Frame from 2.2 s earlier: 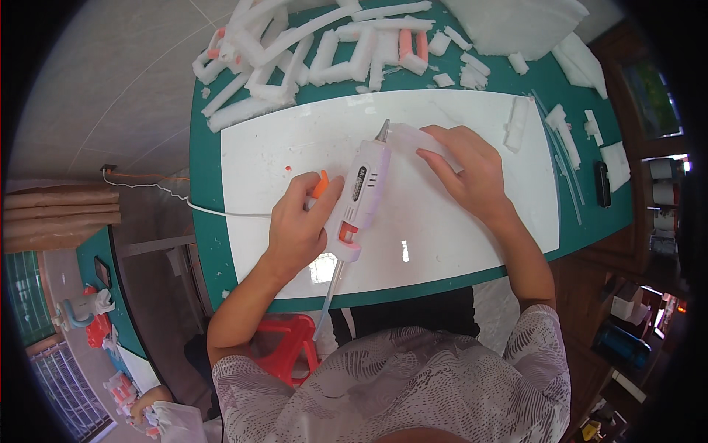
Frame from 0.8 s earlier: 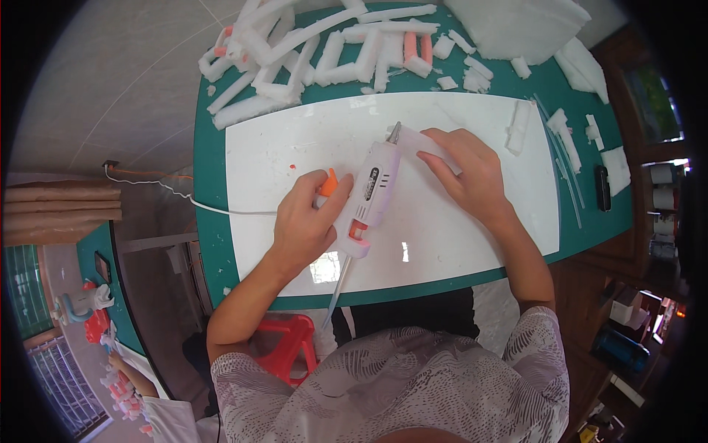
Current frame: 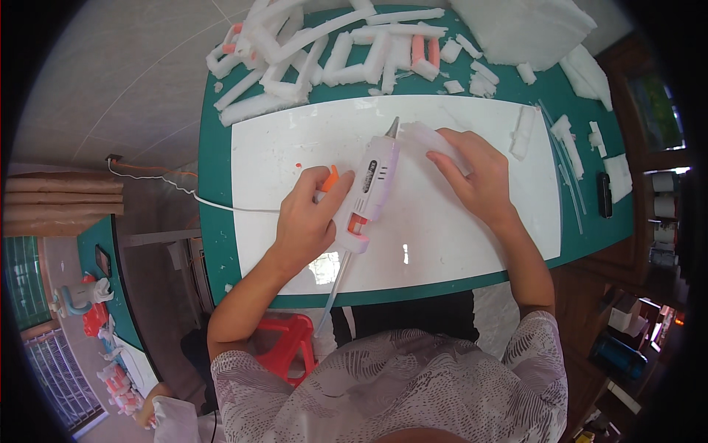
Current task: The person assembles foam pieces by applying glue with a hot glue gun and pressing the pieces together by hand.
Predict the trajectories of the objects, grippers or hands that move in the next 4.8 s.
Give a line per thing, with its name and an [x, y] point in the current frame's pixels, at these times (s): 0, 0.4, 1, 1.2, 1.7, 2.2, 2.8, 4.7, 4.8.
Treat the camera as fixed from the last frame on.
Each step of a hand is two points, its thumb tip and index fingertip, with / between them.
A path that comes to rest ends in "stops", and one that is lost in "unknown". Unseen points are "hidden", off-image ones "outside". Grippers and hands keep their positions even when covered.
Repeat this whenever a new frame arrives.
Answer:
white hot glue gun: [370, 189] [345, 179] [356, 187] [349, 180] [334, 170] [330, 168] [348, 177] [357, 170] [357, 170]
long white foam strip: [443, 147] [446, 145] [440, 156] [449, 158] [454, 153] [454, 151] [434, 141] [430, 135] [430, 135]
left hand: [325, 211]/[351, 175] [332, 202]/[334, 166] [342, 209]/[342, 173] [338, 203]/[335, 166] [322, 191]/[325, 164] [321, 185]/[324, 168] [335, 199]/[331, 164] [333, 199]/[341, 167] [333, 199]/[341, 167]

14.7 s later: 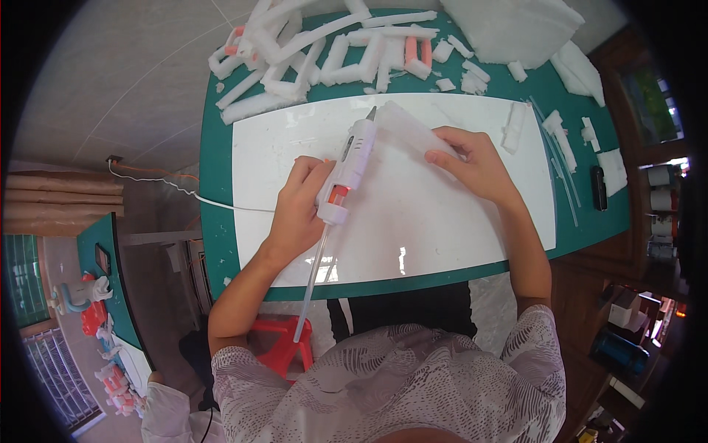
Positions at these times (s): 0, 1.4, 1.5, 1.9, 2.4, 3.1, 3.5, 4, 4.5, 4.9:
white hot glue gun: [348, 169] [339, 148] [333, 148] [347, 148] stops
long white foam strip: [419, 133] [431, 116] [426, 119] [423, 125] [414, 120] [421, 126] [438, 159] [453, 169] [426, 196] [422, 207]
long white foam strip: hidden hidden hidden hidden hidden [371, 128] [382, 150] [404, 164] stops
left hand: [338, 200]/[335, 165] [302, 179]/[308, 146] [295, 178]/[304, 146] [316, 171]/[323, 146] [414, 167]/[402, 131] [375, 156]/[370, 129] [375, 180]/[361, 146] [441, 209]/[438, 181] [409, 232]/[412, 208] [405, 248]/[411, 233]
right hand: [427, 156]/[423, 143] [437, 131]/[422, 131] [436, 130]/[419, 128] [429, 131]/[412, 119] [412, 149]/[405, 125] [428, 140]/[413, 124] [444, 172]/[450, 180] [515, 152]/[517, 163] [494, 86]/[496, 85] [474, 77]/[472, 64]

